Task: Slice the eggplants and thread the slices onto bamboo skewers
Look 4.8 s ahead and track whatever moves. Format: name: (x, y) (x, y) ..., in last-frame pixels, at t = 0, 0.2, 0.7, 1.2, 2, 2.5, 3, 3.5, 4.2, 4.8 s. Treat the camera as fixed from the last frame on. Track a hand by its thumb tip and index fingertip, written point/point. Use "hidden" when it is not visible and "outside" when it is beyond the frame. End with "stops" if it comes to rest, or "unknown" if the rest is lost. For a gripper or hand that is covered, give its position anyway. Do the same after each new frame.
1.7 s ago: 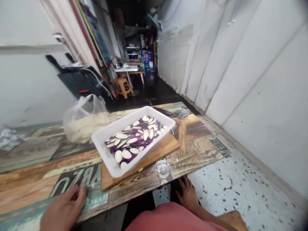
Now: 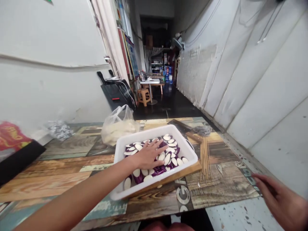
eggplant slice: hidden hidden hidden (154, 133) (148, 127) (145, 126) (145, 125) (145, 125) (146, 125) (149, 125)
left hand: (163, 165)/(168, 148) (166, 162)/(170, 149) (168, 162)/(173, 148) (158, 133)/(158, 138) (149, 127)/(149, 127) (145, 126)/(145, 126) (146, 126)/(146, 126) (146, 126)/(146, 126) (146, 126)/(146, 126) (149, 126)/(149, 127)
right hand: (248, 179)/(246, 170) (207, 155)/(203, 150) (171, 138)/(166, 136) (170, 135)/(166, 130) (159, 137)/(154, 133) (160, 143)/(155, 140) stops

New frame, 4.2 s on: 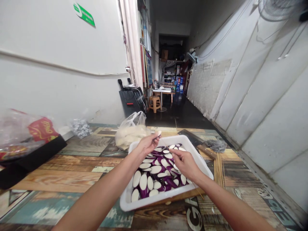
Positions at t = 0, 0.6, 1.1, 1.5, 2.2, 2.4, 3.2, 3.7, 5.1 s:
bamboo skewer: (171, 150) (172, 152) (176, 157) (176, 153) (180, 153) (179, 153) (179, 162) stops
eggplant slice: (159, 133) (162, 134) (167, 139) (167, 139) (175, 145) (175, 145) (176, 158) stops
eggplant slice: hidden hidden hidden hidden hidden (156, 151) (160, 135) (160, 135) (158, 134)
left hand: (158, 134)/(159, 134) (162, 135)/(162, 135) (168, 141)/(168, 140) (168, 139)/(167, 140) (166, 154)/(165, 152) (164, 146)/(163, 146) (157, 137)/(157, 134) (161, 139)/(159, 137) (157, 135)/(156, 133)
right hand: (173, 154)/(167, 149) (175, 155)/(168, 150) (174, 153)/(168, 153) (174, 151)/(171, 155) (178, 150)/(174, 152) (177, 150)/(173, 153) (179, 162)/(177, 167) stops

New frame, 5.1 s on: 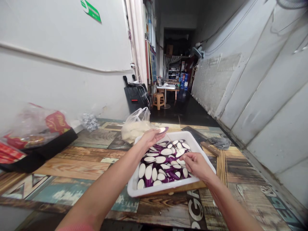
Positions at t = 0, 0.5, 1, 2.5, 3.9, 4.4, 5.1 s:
eggplant slice: (162, 130) (163, 130) (163, 130) (175, 138) (177, 145) (175, 147) (175, 148)
left hand: (161, 131)/(161, 129) (163, 130)/(161, 129) (164, 131)/(161, 129) (177, 138)/(175, 137) (169, 136)/(167, 133) (168, 133)/(164, 130) (166, 129)/(163, 125)

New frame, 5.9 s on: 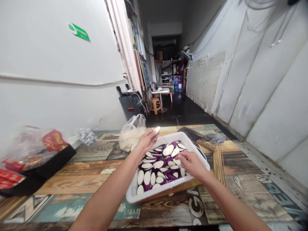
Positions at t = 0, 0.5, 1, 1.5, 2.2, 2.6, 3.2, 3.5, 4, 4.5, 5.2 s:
bamboo skewer: (177, 155) (177, 155) (177, 156) (177, 156) (178, 155) (180, 154) (180, 152) (186, 149) (187, 149) (183, 151) (178, 156)
eggplant slice: (175, 152) (175, 152) (176, 153) (176, 153) (177, 152) (178, 151) (178, 149) (184, 145) (185, 144) (181, 147) (176, 153)
eggplant slice: (168, 150) (168, 150) (169, 151) (169, 151) (170, 150) (172, 148) (172, 146) (179, 140) (180, 140) (176, 143) (169, 152)
eggplant slice: (156, 130) (157, 130) (158, 132) (160, 132) (163, 133) (168, 137) (171, 137) (179, 133) (180, 133) (174, 136) (166, 144)
eggplant slice: hidden hidden hidden hidden hidden hidden hidden hidden (169, 147) (163, 145) (158, 133)
left hand: (157, 132)/(156, 130) (157, 132)/(155, 132) (158, 133)/(156, 133) (160, 134)/(158, 133) (163, 135)/(161, 135) (170, 138)/(168, 138) (169, 136)/(169, 136) (172, 161)/(172, 155) (173, 153)/(174, 149) (167, 150)/(168, 147) (156, 135)/(156, 133)
right hand: (178, 157)/(176, 161) (179, 157)/(176, 162) (179, 157)/(176, 162) (179, 157)/(176, 162) (180, 157)/(177, 162) (180, 155)/(177, 160) (181, 153)/(179, 157) (185, 148)/(183, 152) (185, 148)/(183, 152) (182, 150)/(181, 155) (178, 157)/(177, 161)

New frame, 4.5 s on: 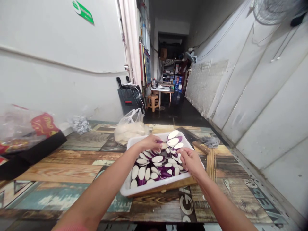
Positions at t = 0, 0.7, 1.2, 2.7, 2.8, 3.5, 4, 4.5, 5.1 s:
bamboo skewer: (180, 150) (175, 154) stops
eggplant slice: (179, 146) (173, 151) stops
eggplant slice: (174, 142) (166, 149) (166, 149) (166, 149) (166, 149) (166, 149) (166, 149) (167, 148) (168, 148)
eggplant slice: (173, 134) (164, 142) (164, 141) (164, 141) (164, 142) (164, 142) (164, 141) (165, 140) (167, 141)
eggplant slice: (160, 142) (156, 129) (156, 129) (156, 130) (156, 130) (156, 130) (157, 130) (160, 131) (162, 132)
left hand: (164, 147)/(164, 145) (154, 131)/(154, 130) (155, 131)/(155, 130) (155, 131)/(156, 129) (155, 131)/(156, 129) (155, 131)/(155, 129) (156, 131)/(157, 128) (159, 132)/(158, 129) (160, 134)/(159, 132)
right hand: (180, 149)/(178, 153) (174, 155)/(173, 159) (175, 155)/(173, 159) (174, 155)/(173, 159) (174, 155)/(173, 159) (174, 155)/(173, 159) (174, 155)/(173, 159) stops

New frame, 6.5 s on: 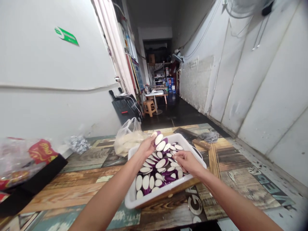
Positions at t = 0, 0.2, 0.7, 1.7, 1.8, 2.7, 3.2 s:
bamboo skewer: (174, 152) (180, 144) (173, 150) hidden hidden hidden hidden
eggplant slice: (167, 147) (174, 141) (167, 149) hidden hidden hidden hidden
eggplant slice: (161, 146) (168, 142) (162, 152) hidden hidden hidden hidden
eggplant slice: (159, 139) (163, 138) (155, 152) hidden hidden hidden hidden
eggplant slice: (155, 134) (157, 136) (148, 153) hidden hidden hidden hidden
eggplant slice: hidden hidden hidden (163, 162) (166, 160) (164, 145) (165, 144)
left hand: (157, 136)/(158, 135) (158, 143)/(159, 141) (174, 177)/(180, 170) (168, 163)/(167, 162) (170, 159)/(170, 157) (166, 144)/(166, 144) (165, 144)/(165, 143)
right hand: (175, 156)/(174, 160) (184, 147)/(182, 151) (177, 147)/(175, 150) (215, 161)/(216, 160) unknown

